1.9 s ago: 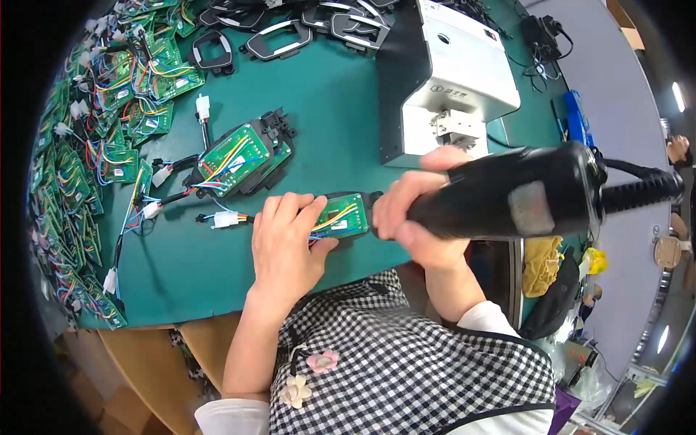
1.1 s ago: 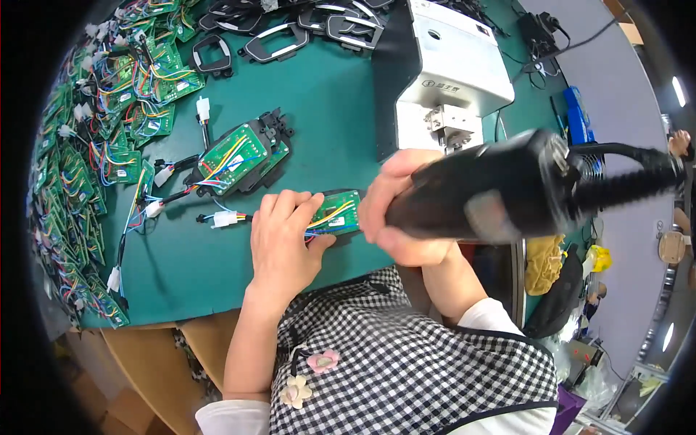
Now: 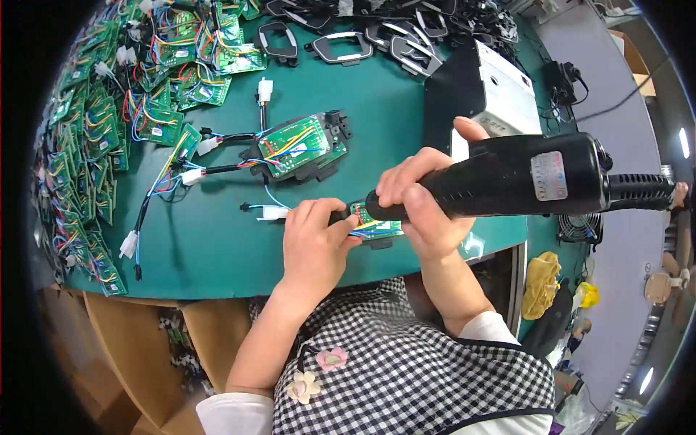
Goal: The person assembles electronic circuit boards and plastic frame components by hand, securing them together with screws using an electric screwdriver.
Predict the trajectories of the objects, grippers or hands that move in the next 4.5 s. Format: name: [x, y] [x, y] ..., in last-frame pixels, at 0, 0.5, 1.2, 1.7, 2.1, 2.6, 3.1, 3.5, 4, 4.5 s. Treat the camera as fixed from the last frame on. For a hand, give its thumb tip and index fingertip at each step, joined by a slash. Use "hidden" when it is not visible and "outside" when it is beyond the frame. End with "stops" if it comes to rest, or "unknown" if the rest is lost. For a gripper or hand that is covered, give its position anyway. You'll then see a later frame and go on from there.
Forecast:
black electric screwdriver: [506, 177] [430, 152] [547, 237] [487, 220] [524, 257] [532, 217] [524, 197] [547, 242] [497, 236] [507, 279]
wired green circuit board in black frame: [373, 221] [361, 229] [376, 208] [382, 206] [376, 214] [310, 140] [340, 194] stops
black plastic frame: [341, 48] [341, 48] [341, 48] [341, 48] [341, 48] [341, 48] [374, 44] [402, 219] [402, 219] hidden
left hand: [352, 243]/[353, 220] [352, 240]/[352, 223] [348, 227]/[359, 215] [353, 227]/[365, 219] [351, 233]/[364, 229] [285, 129]/[290, 92] [352, 39]/[338, 40] [365, 255]/[367, 247] [301, 242]/[298, 238] [311, 258]/[321, 250]
right hand: [413, 188]/[467, 111] [349, 214]/[354, 143] [519, 228]/[559, 172] [397, 231]/[449, 157] [440, 282]/[493, 203] [484, 225]/[507, 170] [478, 205]/[501, 152] [528, 238]/[558, 192] [430, 227]/[474, 179] [519, 296]/[564, 197]

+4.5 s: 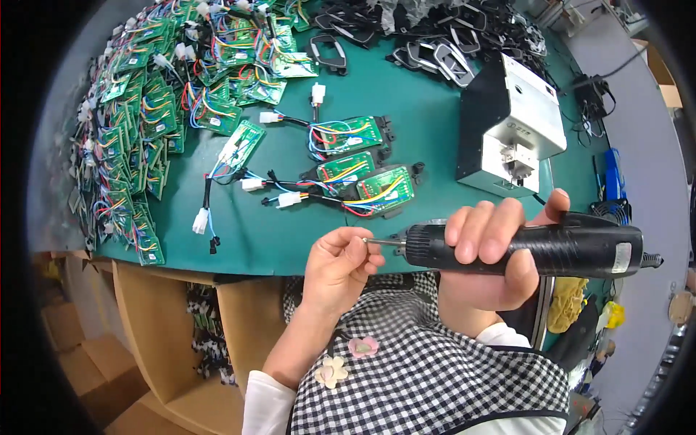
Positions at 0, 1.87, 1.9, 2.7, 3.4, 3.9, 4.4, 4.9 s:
black electric screwdriver: [522, 249] [568, 249] [567, 247] [553, 199] [607, 214] [580, 228] [558, 209] [603, 223]
green circuit board with wires: [241, 145] [422, 238] [423, 238] [427, 241] [428, 225] [430, 217] [427, 221] [435, 230]
black plastic frame: hidden [448, 239] [449, 238] [448, 229] [454, 221] [452, 219] [450, 216] [463, 226]
left hand: [355, 239]/[365, 233] [415, 264]/[413, 221] [416, 263]/[415, 221] [420, 262]/[424, 223] [420, 249]/[425, 207] [413, 241]/[415, 205] [409, 244]/[411, 210] [416, 251]/[423, 217]
right hand: [533, 264]/[569, 179] [562, 245]/[586, 205] [557, 238]/[581, 198] [499, 201]/[526, 159] [589, 194]/[618, 166] [550, 216]/[578, 181] [515, 211]/[537, 174] [590, 213]/[614, 179]

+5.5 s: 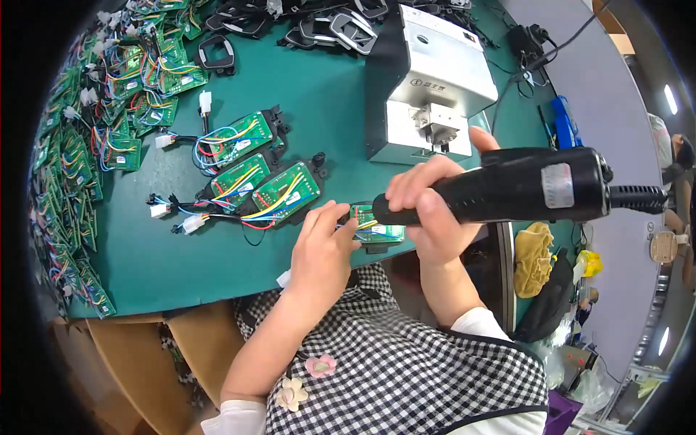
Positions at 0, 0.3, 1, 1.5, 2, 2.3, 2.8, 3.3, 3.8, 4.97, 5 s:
black electric screwdriver: [500, 189] [475, 163] [357, 153] [543, 107] [502, 226] [482, 228] [534, 230] [529, 225] [496, 201] [474, 188] [475, 187]
wired green circuit board in black frame: [285, 191] [285, 191] [285, 191] [285, 191] [285, 191] [285, 191] [285, 191] [285, 191] [282, 177] [237, 134] [239, 135]
wired green circuit board in black frame: [240, 178] [240, 178] [240, 178] [240, 178] [240, 178] [240, 178] [240, 178] [240, 178] [240, 178] [230, 126] [232, 127]
wired green circuit board in black frame: [240, 138] [240, 138] [240, 138] [240, 138] [240, 138] [240, 138] [240, 138] [240, 138] [240, 138] [224, 119] [228, 120]
green circuit board with wires: [375, 223] [375, 227] [375, 220] [375, 215] [377, 208] [375, 208] [378, 203] [294, 193] [284, 201] [251, 145] [253, 144]
black plastic frame: [377, 239] [376, 244] [377, 249] [385, 219] [386, 209] [384, 205] [389, 203] [307, 180] [299, 196] [264, 143] [266, 141]
left hand: [350, 246]/[354, 223] [350, 249]/[353, 227] [351, 244]/[352, 227] [335, 227]/[347, 209] [347, 223]/[354, 206] [346, 222]/[352, 208] [357, 224]/[353, 197] [295, 217]/[267, 167] [292, 218]/[270, 185] [260, 165]/[229, 139] [261, 167]/[227, 146]
right hand: [429, 194]/[481, 124] [371, 184]/[416, 110] [325, 221]/[312, 168] [478, 103]/[511, 62] [425, 228]/[483, 155] [381, 237]/[422, 165] [501, 244]/[544, 175] [525, 230]/[540, 182] [478, 210]/[491, 161] [442, 192]/[459, 149] [441, 192]/[459, 149]

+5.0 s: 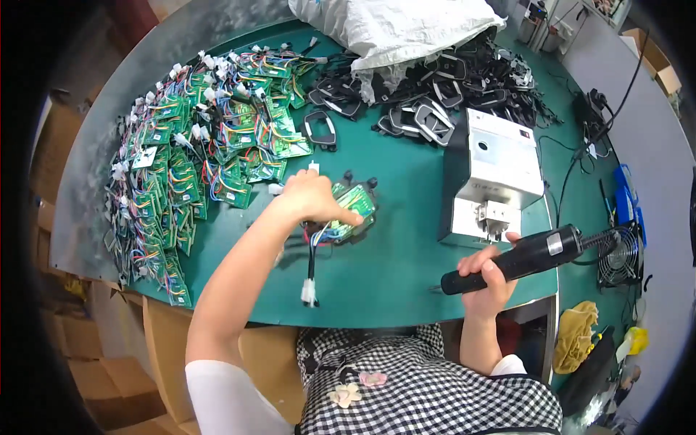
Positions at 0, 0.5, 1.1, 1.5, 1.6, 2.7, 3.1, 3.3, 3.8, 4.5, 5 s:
black electric screwdriver: [519, 259] [513, 251] [466, 221] [406, 197] [399, 202] [409, 213] stops
wired green circuit board in black frame: [345, 200] [361, 256] [370, 262] [370, 265] [370, 270] [374, 293] [352, 285] [352, 250] [332, 260] [286, 295] [265, 388]
wired green circuit board in black frame: [339, 192] [359, 247] [366, 255] [366, 258] [368, 264] [374, 284] [352, 277] [352, 241] [329, 250] [279, 290] [261, 386]
wired green circuit board in black frame: [336, 186] [362, 235] [364, 245] [364, 247] [367, 253] [377, 274] [351, 266] [353, 230] [329, 240] [275, 283] [259, 384]
green circuit board with wires: [353, 208] [371, 268] [380, 269] [377, 272] [377, 276] [382, 297] [354, 286] [353, 256] [343, 269] [301, 295] [274, 388]
black plastic frame: [364, 207] [382, 264] [390, 264] [387, 266] [387, 270] [392, 294] [367, 284] [361, 254] [349, 264] [293, 360] [278, 385]
left hand: [360, 227]/[331, 204] [370, 281]/[348, 221] [375, 287]/[348, 237] [373, 288]/[348, 243] [372, 290]/[352, 244] [378, 306]/[363, 266] [350, 283]/[335, 239] [342, 263]/[340, 216] [330, 277]/[325, 236] [285, 321]/[255, 283] [275, 400]/[262, 386]
right hand: [488, 263]/[507, 229] [477, 257]/[496, 220] [432, 256]/[455, 212] [404, 227]/[423, 189] [397, 226]/[398, 204] [358, 251]/[387, 251] [375, 238]/[362, 253] [384, 218]/[374, 204] [361, 226]/[360, 219] [303, 247]/[307, 232] [276, 296]/[278, 276]

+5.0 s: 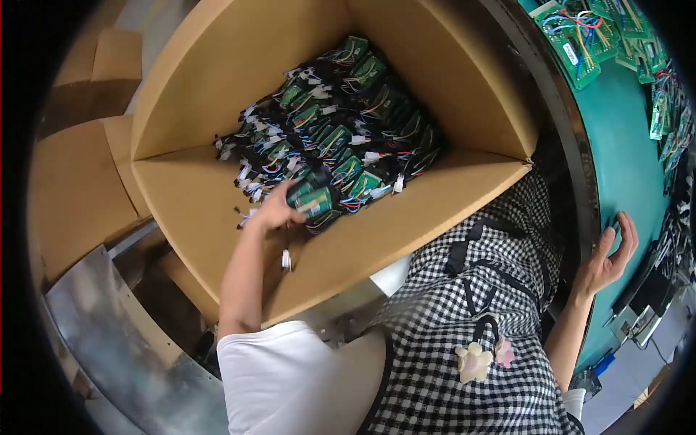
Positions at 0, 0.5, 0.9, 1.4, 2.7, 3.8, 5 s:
black electric screwdriver: [638, 271] [638, 271] [638, 271] [637, 268] [634, 360] [647, 358] [639, 372]
wired green circuit board in black frame: [308, 197] [319, 222] [316, 211] hidden hidden hidden hidden
wired green circuit board in black frame: [304, 190] [316, 218] hidden hidden hidden hidden hidden
wired green circuit board in black frame: [301, 184] [313, 213] hidden hidden hidden hidden hidden
green circuit board with wires: [313, 203] [323, 228] [316, 219] hidden hidden hidden hidden
black plastic frame: [323, 203] [331, 226] hidden hidden hidden hidden hidden
black plastic frame: [659, 152] [659, 152] [659, 152] [659, 152] [659, 152] [659, 152] [577, 264]
green circuit board with wires: hidden hidden hidden hidden [669, 142] [628, 272] [611, 283]
left hand: [302, 221]/[294, 184] [320, 245]/[302, 210] [317, 231]/[297, 202] [246, 124]/[236, 125] [648, 154]/[669, 159] [619, 269]/[639, 264] [600, 284]/[620, 275]
right hand: [611, 228]/[621, 215] [605, 219]/[613, 210] [598, 209]/[608, 201] [613, 301]/[628, 299] [616, 350]/[645, 338] [650, 342]/[661, 340] [644, 356]/[647, 360]

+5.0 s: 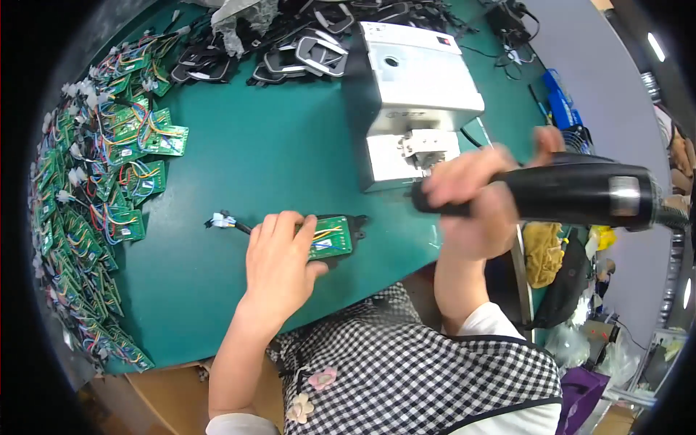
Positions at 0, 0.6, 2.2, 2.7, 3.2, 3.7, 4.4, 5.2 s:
black electric screwdriver: [544, 194] [482, 198] [373, 147] [433, 161] [524, 145] [409, 247] [472, 237] [448, 181]
black plastic frame: [337, 235] [334, 220] [354, 247] [348, 241] [339, 230] [338, 236] [307, 219] [211, 210]
green circuit board with wires: [326, 237] [321, 226] [332, 241] [335, 235] [325, 232] [327, 236] [295, 218] [211, 203]
bunch of black and silver plastic frames: [304, 59] [304, 59] [304, 59] [304, 59] [304, 59] [304, 59] [304, 59] [282, 93]
left hand: [315, 269]/[313, 223] [314, 259]/[306, 232] [326, 262]/[324, 248] [326, 262]/[321, 249] [305, 251]/[304, 235] [318, 247]/[318, 245] [274, 234]/[273, 231] [281, 143]/[270, 123]
right hand: [490, 187]/[544, 118] [397, 215]/[463, 128] [289, 204]/[320, 107] [319, 214]/[338, 122] [458, 151]/[500, 88] [314, 264]/[360, 167] [389, 277]/[435, 154] [385, 211]/[404, 152]

